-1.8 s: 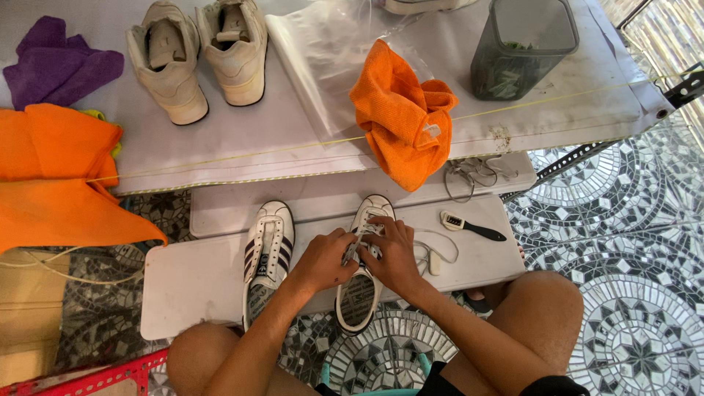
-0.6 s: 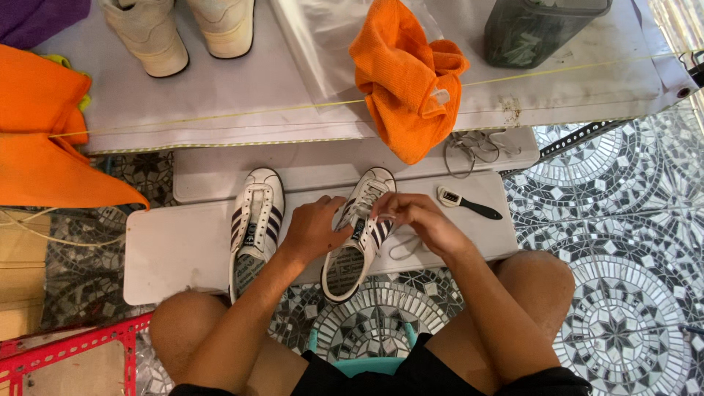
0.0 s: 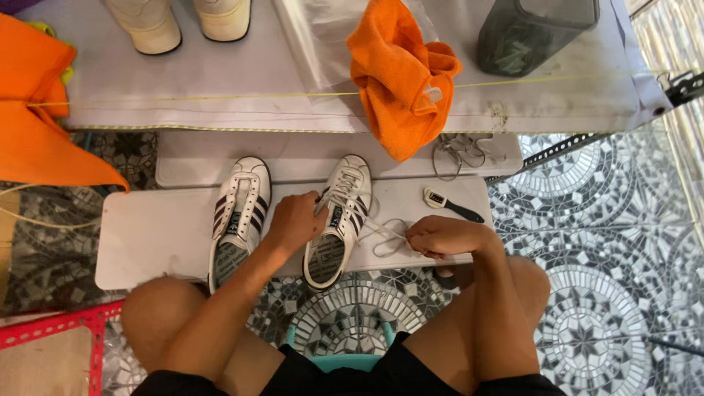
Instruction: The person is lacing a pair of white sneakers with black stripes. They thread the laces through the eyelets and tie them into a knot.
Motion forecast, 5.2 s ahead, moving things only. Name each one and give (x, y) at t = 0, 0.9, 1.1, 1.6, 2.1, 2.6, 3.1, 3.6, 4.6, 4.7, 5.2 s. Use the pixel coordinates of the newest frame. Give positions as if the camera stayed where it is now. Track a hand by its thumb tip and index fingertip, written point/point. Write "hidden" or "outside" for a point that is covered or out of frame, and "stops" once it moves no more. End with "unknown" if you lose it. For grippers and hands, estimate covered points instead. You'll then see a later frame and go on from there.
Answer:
white shoelace: (365, 218) (348, 199) (361, 215) (343, 201) (348, 203) (350, 206) (333, 199) (327, 200) (346, 206) (345, 206) (338, 189)
left hand: (328, 203)/(317, 206) (332, 212)/(318, 200) (325, 205)/(317, 204) (332, 208)/(321, 204) (327, 205)/(318, 199) (336, 208)/(338, 182) (289, 162)/(306, 178) (243, 152)/(241, 180) (342, 214)/(344, 195) (342, 206)/(346, 201) (281, 159)/(281, 156)
right hand: (414, 247)/(431, 255) (346, 211)/(356, 208) (385, 238)/(403, 237) (341, 211)/(344, 201) (352, 220)/(364, 217) (357, 242)/(354, 241) (362, 217)/(362, 222) (364, 219)/(374, 233) (355, 222)/(348, 220) (352, 217)/(349, 220) (397, 193)/(393, 211)

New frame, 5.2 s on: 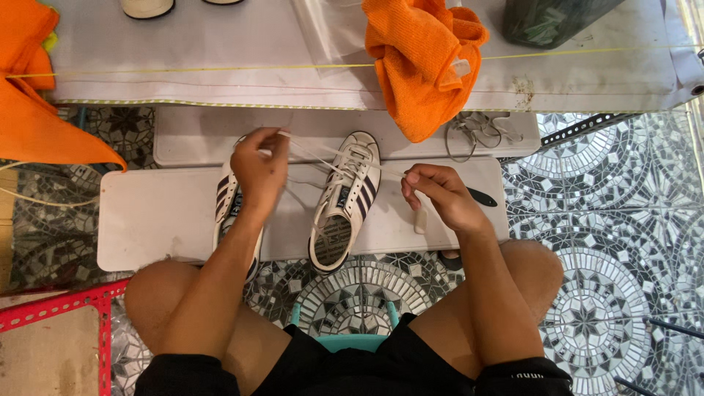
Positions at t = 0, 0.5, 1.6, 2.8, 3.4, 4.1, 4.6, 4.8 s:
white shoelace: (348, 169) (359, 183) (345, 170) (347, 169) (349, 170) (345, 173) (350, 172) (354, 173)
left hand: (286, 136)/(286, 132) (361, 197)/(361, 202) (310, 148)/(310, 149) (350, 185)/(353, 181) (354, 188)/(352, 188) (300, 157)/(297, 160) (332, 185)/(338, 179) (349, 177)/(350, 175)
right hand: (411, 175)/(406, 194) (371, 205)/(371, 223) (382, 187)/(377, 188) (369, 186)/(365, 181) (365, 185)/(358, 172) (366, 194)/(369, 179) (360, 191)/(366, 178) (361, 191)/(366, 178)

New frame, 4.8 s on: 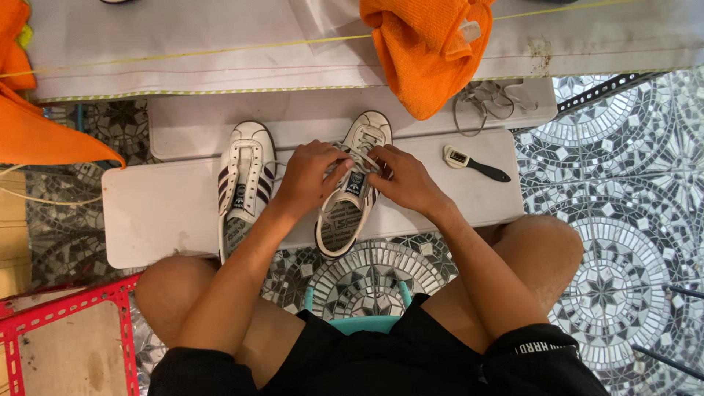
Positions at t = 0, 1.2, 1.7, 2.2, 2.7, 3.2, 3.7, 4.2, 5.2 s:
left hand: (351, 161)/(352, 158) (347, 163)/(351, 158) (350, 163)/(350, 166) (311, 144)/(311, 141) (330, 162)/(327, 160) (347, 164)/(340, 173) (331, 149)/(328, 166) (330, 144)/(325, 166) (297, 127)/(295, 153)
right hand: (364, 174)/(369, 160) (376, 179)/(386, 176) (375, 178)/(386, 176) (376, 182)/(379, 164) (374, 183)/(375, 161) (374, 179)/(364, 172) (419, 141)/(418, 159) (354, 179)/(353, 163) (446, 123)/(442, 128)

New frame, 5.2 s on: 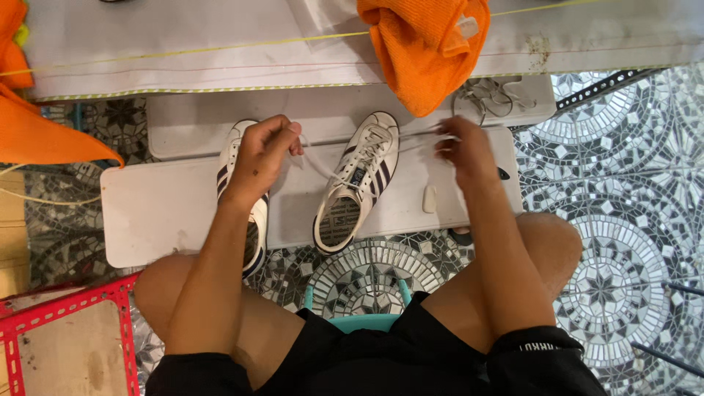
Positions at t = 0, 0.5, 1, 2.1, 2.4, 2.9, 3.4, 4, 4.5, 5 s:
left hand: (296, 125)/(295, 150) (319, 140)/(314, 160) (324, 143)/(320, 165) (339, 151)/(340, 169) (346, 153)/(348, 173) (340, 148)/(341, 166) (349, 154)/(348, 171) (353, 172)/(344, 160) (349, 185)/(346, 174) (350, 185)/(345, 176)
right hand: (446, 121)/(442, 126) (384, 160)/(379, 131) (428, 146)/(428, 145) (410, 130)/(413, 121) (365, 168)/(360, 174) (392, 159)/(393, 136) (382, 155)/(390, 171) (371, 154)/(368, 151) (368, 162)/(367, 169) (357, 162)/(356, 166)

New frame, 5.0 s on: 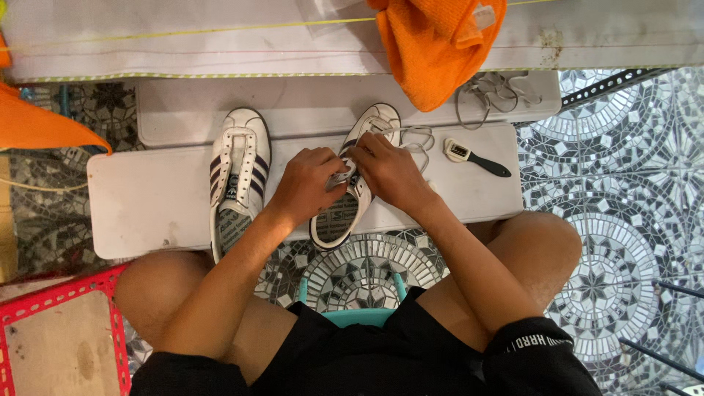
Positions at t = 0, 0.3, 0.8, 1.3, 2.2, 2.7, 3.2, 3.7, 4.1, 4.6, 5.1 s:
left hand: (349, 179)/(344, 170) (348, 179)/(345, 170) (348, 177)/(343, 161) (343, 171)/(347, 152) (342, 166)/(347, 148) (339, 166)/(344, 150) (340, 167)/(346, 150) (339, 165)/(343, 149) (340, 167)/(347, 150) (340, 167)/(346, 151) (358, 166)/(355, 142)
right hand: (357, 155)/(356, 159) (353, 156)/(348, 155) (359, 156)/(350, 158) (349, 168)/(355, 164) (390, 193)/(401, 184) (365, 176)/(381, 177) (368, 177)/(367, 164) (374, 202)/(390, 198) (385, 183)/(386, 179) (376, 161)/(382, 158) (384, 180)/(379, 188)

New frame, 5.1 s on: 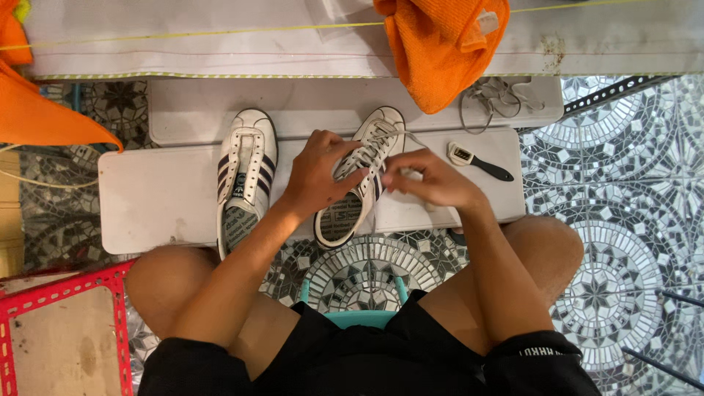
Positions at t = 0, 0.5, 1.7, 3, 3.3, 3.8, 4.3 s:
white shoelace: (373, 152) (375, 163) (361, 155) (341, 142) (340, 141) (354, 145) (366, 151)
left hand: (362, 167)/(360, 144) (368, 152)/(367, 150) (347, 138)/(343, 145) (244, 90)/(256, 104) (220, 89)/(230, 101) (272, 92)/(247, 100) (366, 160)/(363, 164)
right hand: (388, 180)/(382, 188) (383, 213)/(385, 221) (372, 170)/(371, 184) (408, 146)/(406, 158) (403, 154)/(401, 166) (399, 161)/(394, 169) (384, 164)/(379, 171)

